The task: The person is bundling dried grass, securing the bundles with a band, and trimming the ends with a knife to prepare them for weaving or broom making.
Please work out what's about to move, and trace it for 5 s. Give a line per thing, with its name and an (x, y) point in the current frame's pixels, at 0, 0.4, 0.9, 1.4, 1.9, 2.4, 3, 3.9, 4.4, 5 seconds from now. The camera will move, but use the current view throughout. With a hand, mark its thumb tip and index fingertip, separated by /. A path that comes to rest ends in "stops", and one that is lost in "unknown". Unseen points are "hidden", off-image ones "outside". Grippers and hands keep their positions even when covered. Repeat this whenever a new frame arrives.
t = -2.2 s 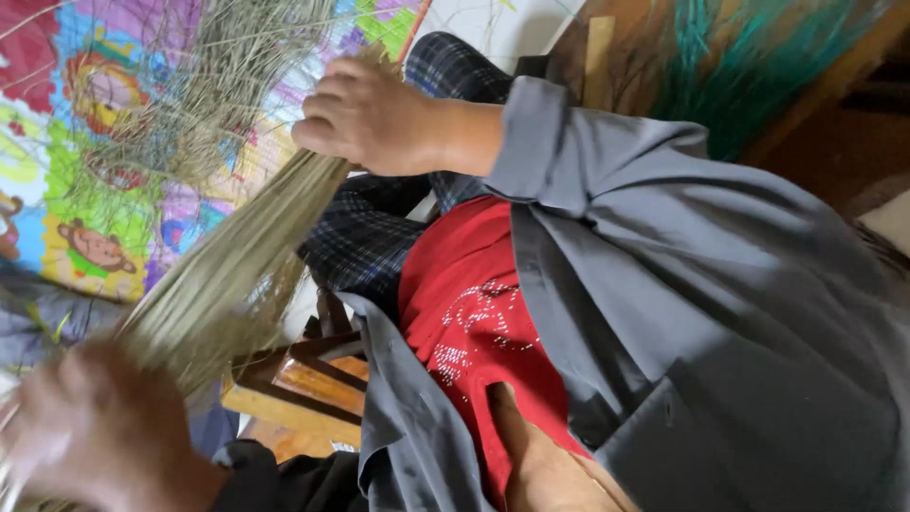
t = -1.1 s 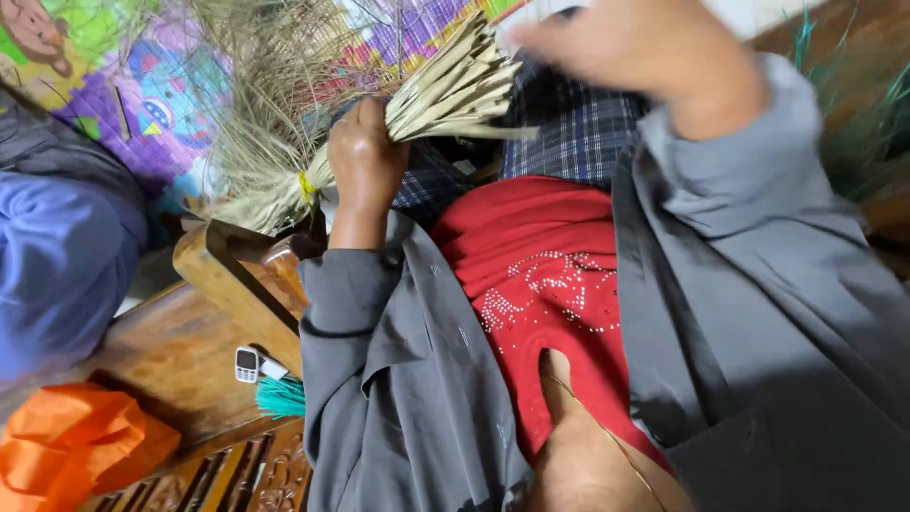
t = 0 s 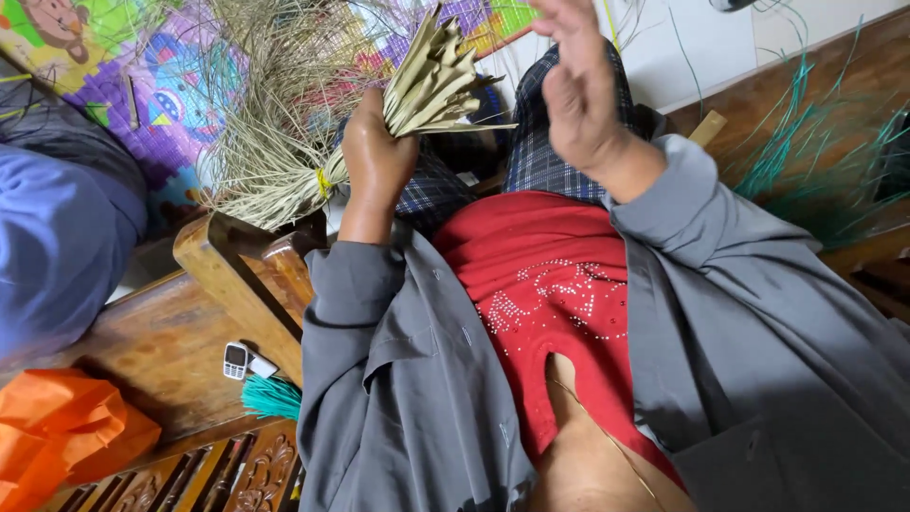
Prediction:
dried grass bundle with yellow band: (363, 145) (357, 146) (357, 149) (361, 149) (362, 150) (363, 149) (366, 152) (369, 164) stops
left hand: (411, 118)/(396, 119) (397, 123)/(388, 112) (406, 119)/(391, 116) (406, 136)/(392, 121) (430, 133)/(396, 113) (426, 140)/(405, 117) (428, 137)/(406, 122) (448, 149)/(427, 138) stops
right hand: (559, 71)/outside (500, 94)/(493, 92) (474, 119)/(476, 109) (472, 113)/(479, 103) (468, 110)/(464, 110) (465, 109)/(459, 118) (479, 104)/(476, 97) (485, 110)/(483, 105) (495, 111)/(500, 118) (510, 97)/(504, 99)

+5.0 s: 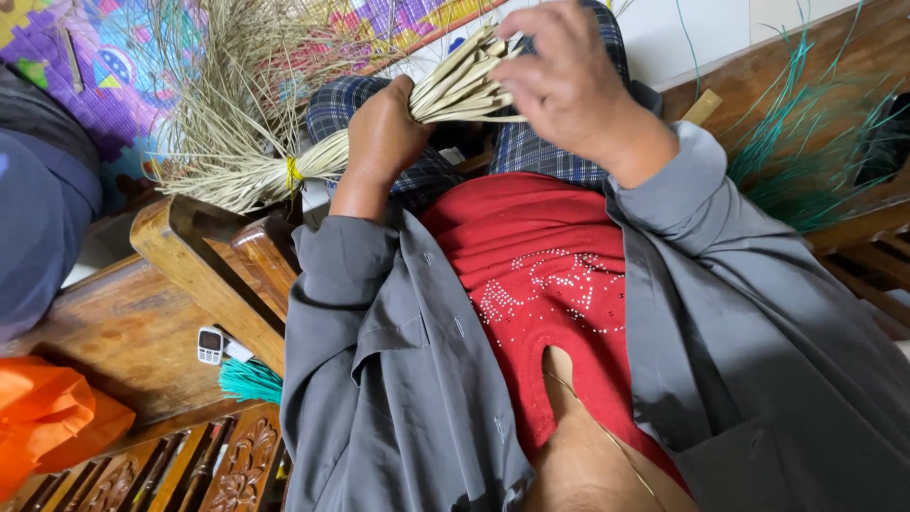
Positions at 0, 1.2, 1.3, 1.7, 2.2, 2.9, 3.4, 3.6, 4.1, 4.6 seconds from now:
dried grass bundle with yellow band: (353, 141) (354, 142) (355, 142) (357, 152) (344, 109) (393, 140) (419, 153) (446, 165) (423, 171) (421, 159)
left hand: (430, 126)/(413, 111) (431, 137)/(415, 102) (435, 134)/(416, 105) (447, 132)/(446, 120) (439, 159)/(420, 114) (389, 138)/(384, 113) (401, 140)/(402, 148) (431, 158)/(431, 166) (417, 171)/(415, 175) (425, 154)/(422, 160)
right hand: (509, 69)/(503, 71) (505, 58)/(505, 62) (493, 79)/(490, 72) (464, 147)/(446, 100) (473, 123)/(467, 98) (538, 141)/(526, 110) (539, 176)/(503, 108) (490, 185)/(447, 140) (506, 114)/(502, 111) (543, 97)/(530, 80)

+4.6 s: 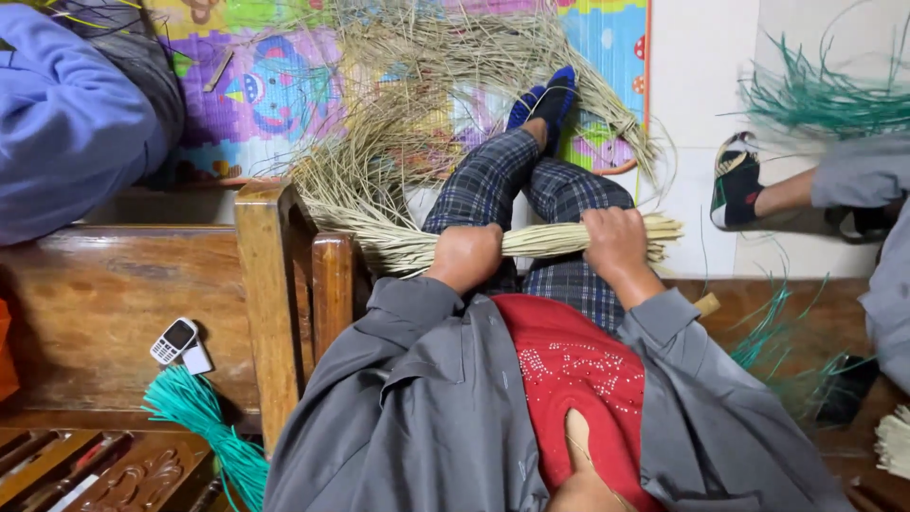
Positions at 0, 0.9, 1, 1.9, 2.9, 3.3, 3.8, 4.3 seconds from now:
dried grass bundle with yellow band: (483, 245) (483, 237) (484, 236) (479, 207) (438, 197) (429, 186) (429, 182) (377, 113)
left hand: (495, 240)/(490, 244) (497, 233)/(493, 234) (497, 233)/(494, 234) (505, 195)/(505, 201) (496, 182)/(498, 188) (491, 184)/(492, 177) (484, 186)/(483, 166) (405, 98)/(399, 87)
right hand: (593, 240)/(590, 224) (596, 244)/(593, 222) (596, 244)/(594, 223) (603, 239)/(599, 212) (537, 184)/(536, 182) (524, 175)/(523, 162) (597, 123)/(586, 97) (588, 187)/(600, 169)

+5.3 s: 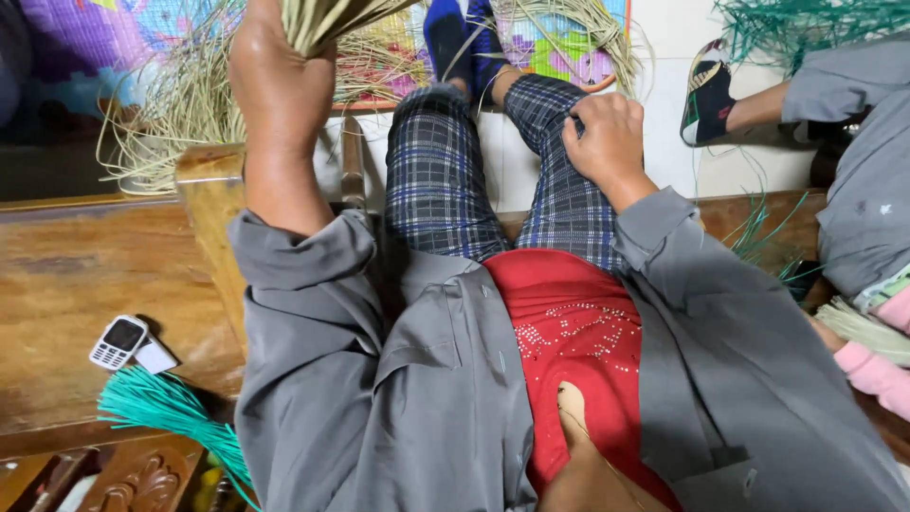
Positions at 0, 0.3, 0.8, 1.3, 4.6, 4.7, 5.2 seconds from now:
dried grass bundle with yellow band: (263, 64) (288, 56) (300, 79) (260, 121) hidden hidden hidden
left hand: (314, 48)/(305, 9) (346, 51)/(334, 38) (341, 93)/(332, 63) (272, 149)/(245, 118) unknown
right hand: (567, 121)/(573, 114) (534, 112)/(550, 108) (479, 107)/(488, 98) (505, 139)/(504, 130) outside unknown

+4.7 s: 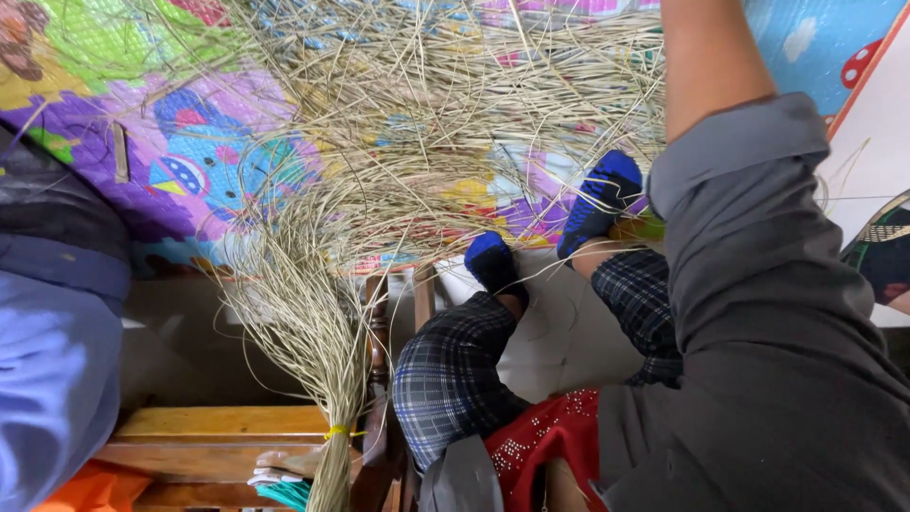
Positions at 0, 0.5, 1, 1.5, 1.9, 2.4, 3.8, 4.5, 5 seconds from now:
dried grass bundle with yellow band: hidden hidden (341, 398) (552, 254) (554, 234) (407, 355) outside (543, 487) (568, 509)
curved knife with black handle: hidden hidden (653, 182) (716, 196) (695, 188) (499, 237) outside outside outside

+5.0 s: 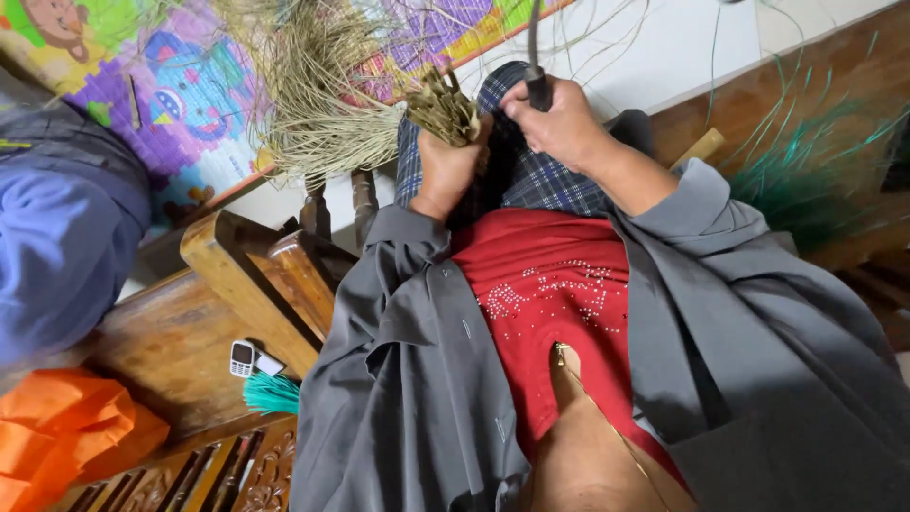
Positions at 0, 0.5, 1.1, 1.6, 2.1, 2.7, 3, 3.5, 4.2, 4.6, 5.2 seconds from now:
dried grass bundle with yellow band: (398, 121) (387, 132) (367, 165) (361, 184) (353, 162) (414, 130) (412, 111) (423, 58) outside outside (464, 11)
curved knife with black handle: (535, 65) (507, 81) (425, 144) (413, 164) (417, 164) (510, 81) (531, 80) (596, 62) (644, 80) (667, 89) (615, 68)
left hand: (486, 114)/(477, 115) (454, 134)/(434, 114) (418, 170)/(408, 162) (418, 246)/(407, 241) (384, 182)/(375, 171) (370, 200)/(364, 198) (389, 179)/(375, 179) (390, 87)/(387, 81) (416, 52)/(411, 34) (435, 49)/(430, 45) (436, 66)/(430, 67)
right hand: (508, 102)/(504, 107) (486, 124)/(479, 127) (424, 185)/(421, 160) (409, 194)/(405, 168) (409, 193)/(419, 184) (474, 99)/(470, 98) (498, 104)/(493, 105) (553, 82)/(547, 84) (595, 103)/(587, 110) (609, 114)/(598, 118) (570, 105)/(566, 103)

